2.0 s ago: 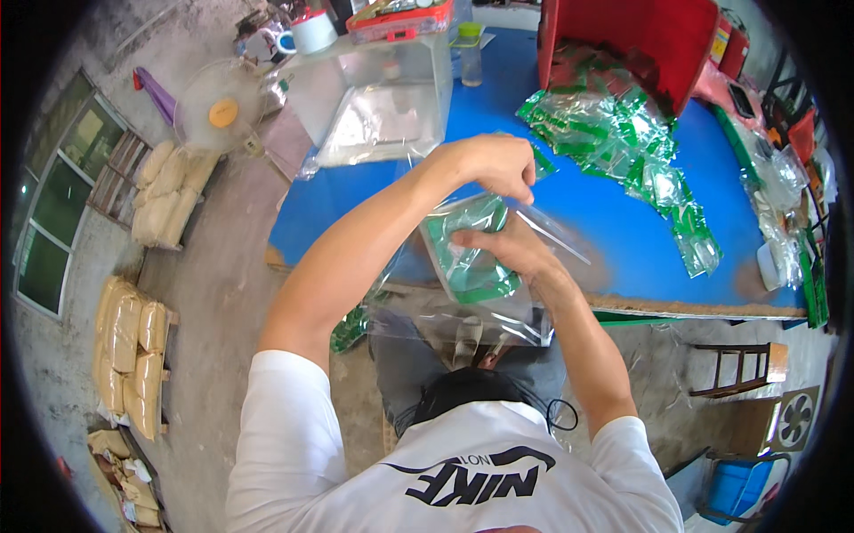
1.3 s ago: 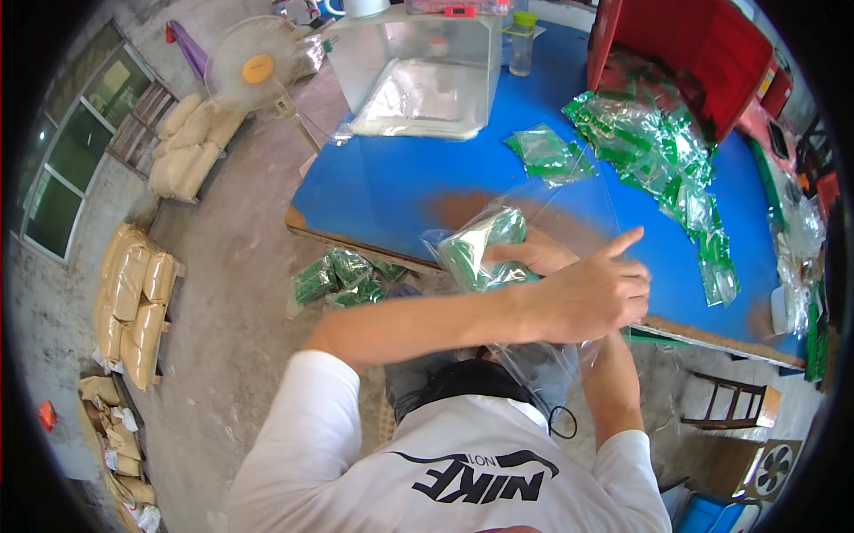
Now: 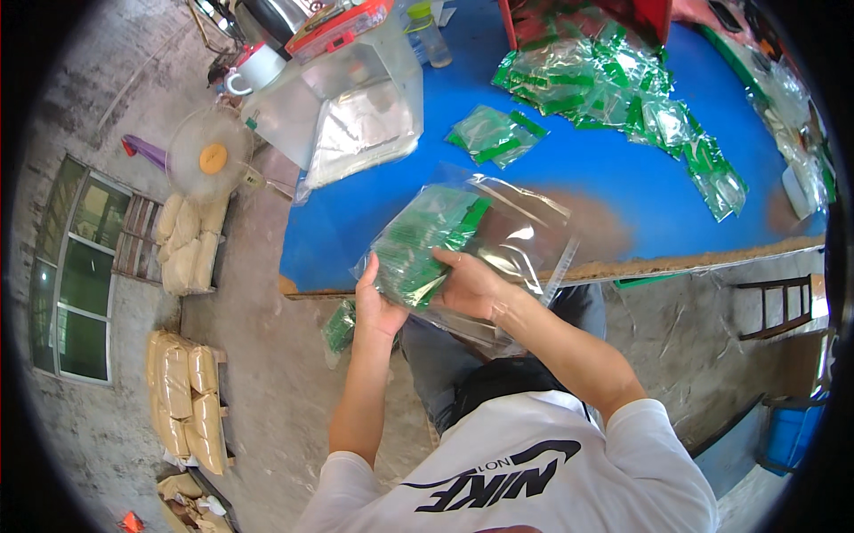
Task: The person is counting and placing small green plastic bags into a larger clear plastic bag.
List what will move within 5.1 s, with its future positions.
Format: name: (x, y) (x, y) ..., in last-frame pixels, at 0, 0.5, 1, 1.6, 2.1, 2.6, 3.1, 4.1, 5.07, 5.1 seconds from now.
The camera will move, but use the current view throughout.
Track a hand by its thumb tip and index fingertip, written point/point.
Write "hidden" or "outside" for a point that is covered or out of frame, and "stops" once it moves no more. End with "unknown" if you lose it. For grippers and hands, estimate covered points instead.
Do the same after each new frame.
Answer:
large clear plastic bag: (464, 253) (425, 259) (408, 263) (358, 258) stops
stack of small green bags: (427, 244) (400, 233) (398, 229) (353, 225) (348, 233) stops
stack of small green bags: hidden hidden hidden hidden (465, 274) (477, 289) (485, 283) (465, 282) (421, 300) (421, 302)
small green plastic bag: hidden hidden hidden (562, 178) (543, 180) hidden hidden hidden hidden hidden
left hand: (384, 254)/(400, 248) (344, 235)/(355, 233) (404, 236)/(400, 211) (367, 247)/(370, 222) (480, 294)/(479, 286) (489, 310)/(479, 292) (487, 308)/(485, 298) (472, 310)/(469, 296) (437, 319)/(436, 303) (434, 321)/(432, 304)
right hand: (435, 246)/(414, 252) (421, 243)/(413, 255) (489, 141)/(494, 122) (491, 219)/(509, 186) (534, 196)/(546, 185) (484, 140)/(484, 127) (527, 244)/(529, 245) (541, 214)/(567, 172) (487, 304)/(481, 267) (489, 318)/(479, 282)

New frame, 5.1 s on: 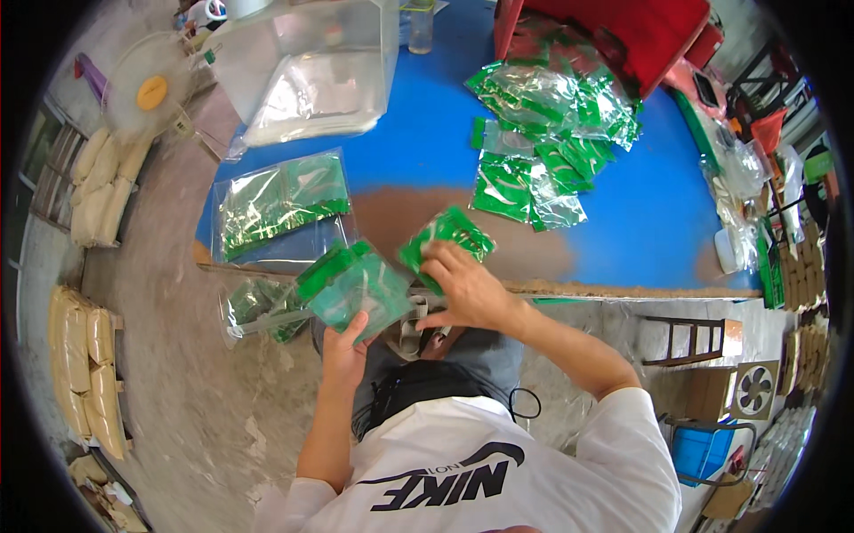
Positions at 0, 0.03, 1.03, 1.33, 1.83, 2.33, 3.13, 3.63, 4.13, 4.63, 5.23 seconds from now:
stack of small green bags: (354, 289) (354, 291) (403, 302) (396, 297) (391, 294) (409, 282) (394, 285) (406, 297) (433, 258) (452, 273) (429, 279)
small green plastic bag: (448, 245) (447, 249) (428, 249) hidden hidden hidden hidden hidden hidden hidden hidden
small green plastic bag: (558, 207) (558, 207) (558, 207) (558, 207) (498, 218) (469, 231) hidden hidden hidden hidden hidden
small green plastic bag: hidden hidden hidden hidden hidden hidden hidden (540, 189) (557, 235) (501, 205) (517, 194)
left hand: (370, 313)/(368, 294) (366, 314)/(363, 295) (406, 332)/(409, 309) (409, 327)/(407, 300) (390, 323)/(386, 297) (413, 313)/(413, 294) (398, 313)/(398, 294) (404, 327)/(405, 301) (427, 283)/(431, 264) (447, 298)/(451, 279) (426, 309)/(423, 288)
right hand: (426, 304)/(426, 264) (427, 318)/(422, 280) (470, 273)/(469, 266) (492, 264)/(498, 252) (442, 239)/(466, 205) (489, 272)/(480, 247) (518, 178)/(544, 148) (538, 226)/(546, 202) (574, 202)/(552, 201) (506, 198)/(498, 196) (515, 182)/(509, 165)

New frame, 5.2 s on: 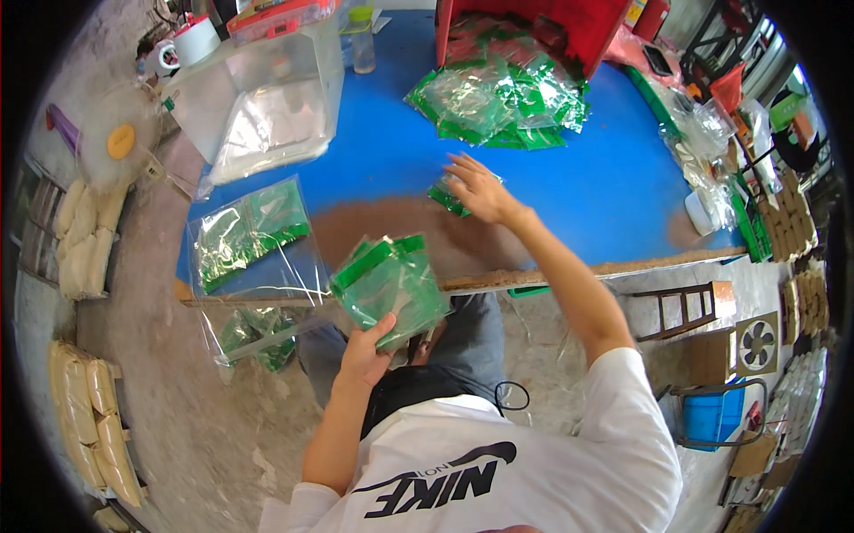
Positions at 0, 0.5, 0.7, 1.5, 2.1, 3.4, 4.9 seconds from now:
stack of small green bags: (390, 288) (393, 296) (411, 304) (365, 325) (376, 310) (364, 309) (348, 309)
left hand: (390, 317)/(387, 298) (408, 330)/(397, 306) (403, 333)/(395, 311) (358, 361)/(359, 335) (384, 348)/(382, 319) (373, 347)/(367, 318) (346, 356)/(344, 325)
right hand: (456, 182)/(448, 167) (431, 274)/(438, 278) (434, 234)/(435, 222) (425, 129)/(444, 98) (433, 238)/(424, 211) (412, 281)/(394, 265) (415, 280)/(400, 249)

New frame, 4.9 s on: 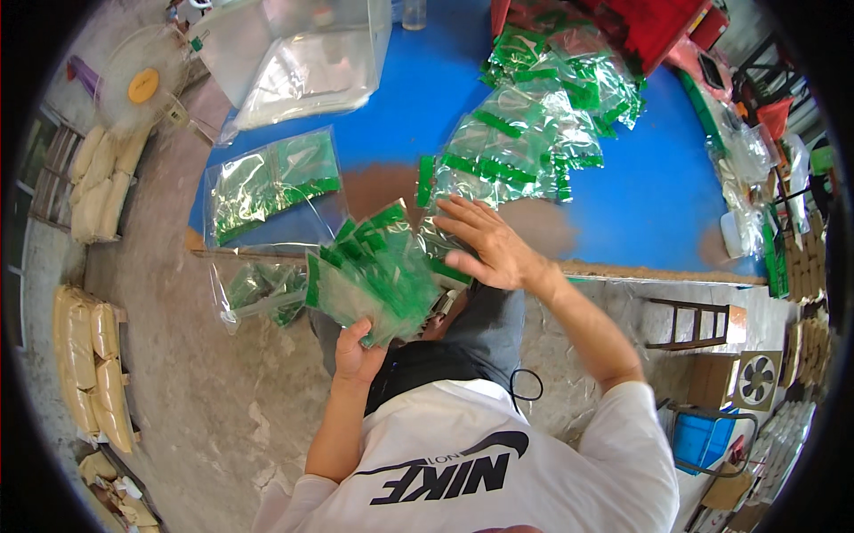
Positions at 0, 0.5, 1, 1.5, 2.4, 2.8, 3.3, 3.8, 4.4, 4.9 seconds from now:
stack of small green bags: (374, 276) (374, 275) (364, 287) (394, 276) (392, 276) (386, 284) (390, 274) (390, 285) (397, 280) (390, 298)
small green plastic bag: (451, 183) (451, 183) (439, 225) hidden hidden hidden hidden hidden hidden hidden
small green plastic bag: hidden hidden hidden hidden hidden hidden hidden hidden (514, 217) (475, 244)
left hand: (365, 327)/(367, 293) (399, 317)/(386, 283) (365, 333)/(361, 298) (397, 314)/(398, 286) (381, 316)/(385, 284) (380, 326)/(381, 289) (382, 316)/(383, 279) (380, 322)/(384, 287) (384, 324)/(391, 286) (373, 345)/(386, 308)
right hand: (452, 257)/(441, 221) (414, 269)/(423, 269) (434, 303)/(435, 250) (478, 178)/(490, 155) (449, 118)/(494, 114) (529, 171)/(547, 133) (471, 226)/(495, 183) (465, 243)/(480, 195) (477, 278)/(491, 235) (488, 295)/(489, 242)

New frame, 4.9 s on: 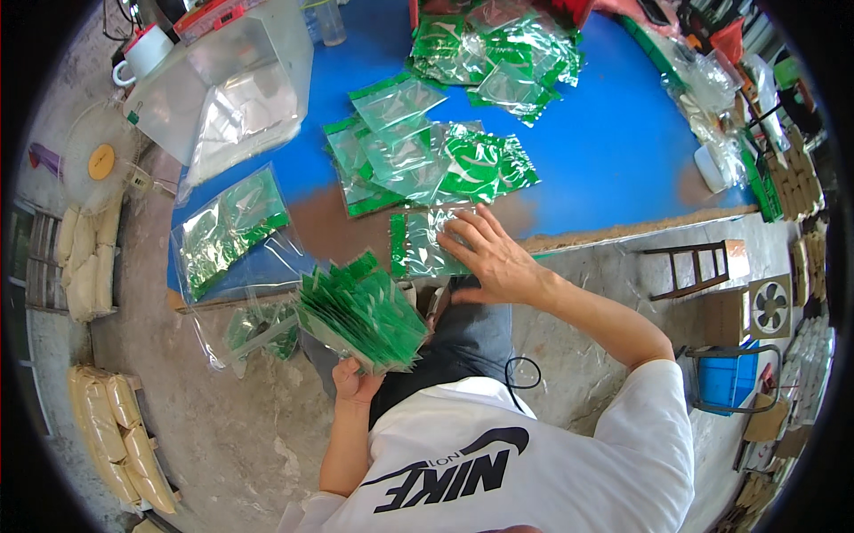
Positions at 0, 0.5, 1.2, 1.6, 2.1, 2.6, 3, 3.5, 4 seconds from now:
stack of small green bags: (363, 313) (345, 299) (356, 311) (373, 300) (387, 290) (324, 295) (336, 253) (338, 186) (352, 198)
small green plastic bag: (431, 243) (363, 299) hidden hidden hidden hidden hidden hidden hidden
small green plastic bag: (504, 164) (504, 164) (500, 172) (518, 165) (473, 203) hidden hidden hidden hidden
left hand: (356, 362)/(363, 324) (350, 333)/(352, 310) (359, 355)/(351, 318) (376, 338)/(366, 304) (369, 345)/(390, 307) (304, 344)/(316, 309) (329, 295)/(328, 265) (356, 231)/(307, 180) (370, 244)/(318, 179)
right hand: (457, 290)/(444, 237) (368, 340)/(361, 304) (535, 180)/(543, 174) (489, 188)/(492, 148) (504, 218)/(498, 191) (393, 219)/(378, 155) (366, 131)/(375, 96) (371, 235)/(376, 152) (371, 247)/(374, 172)

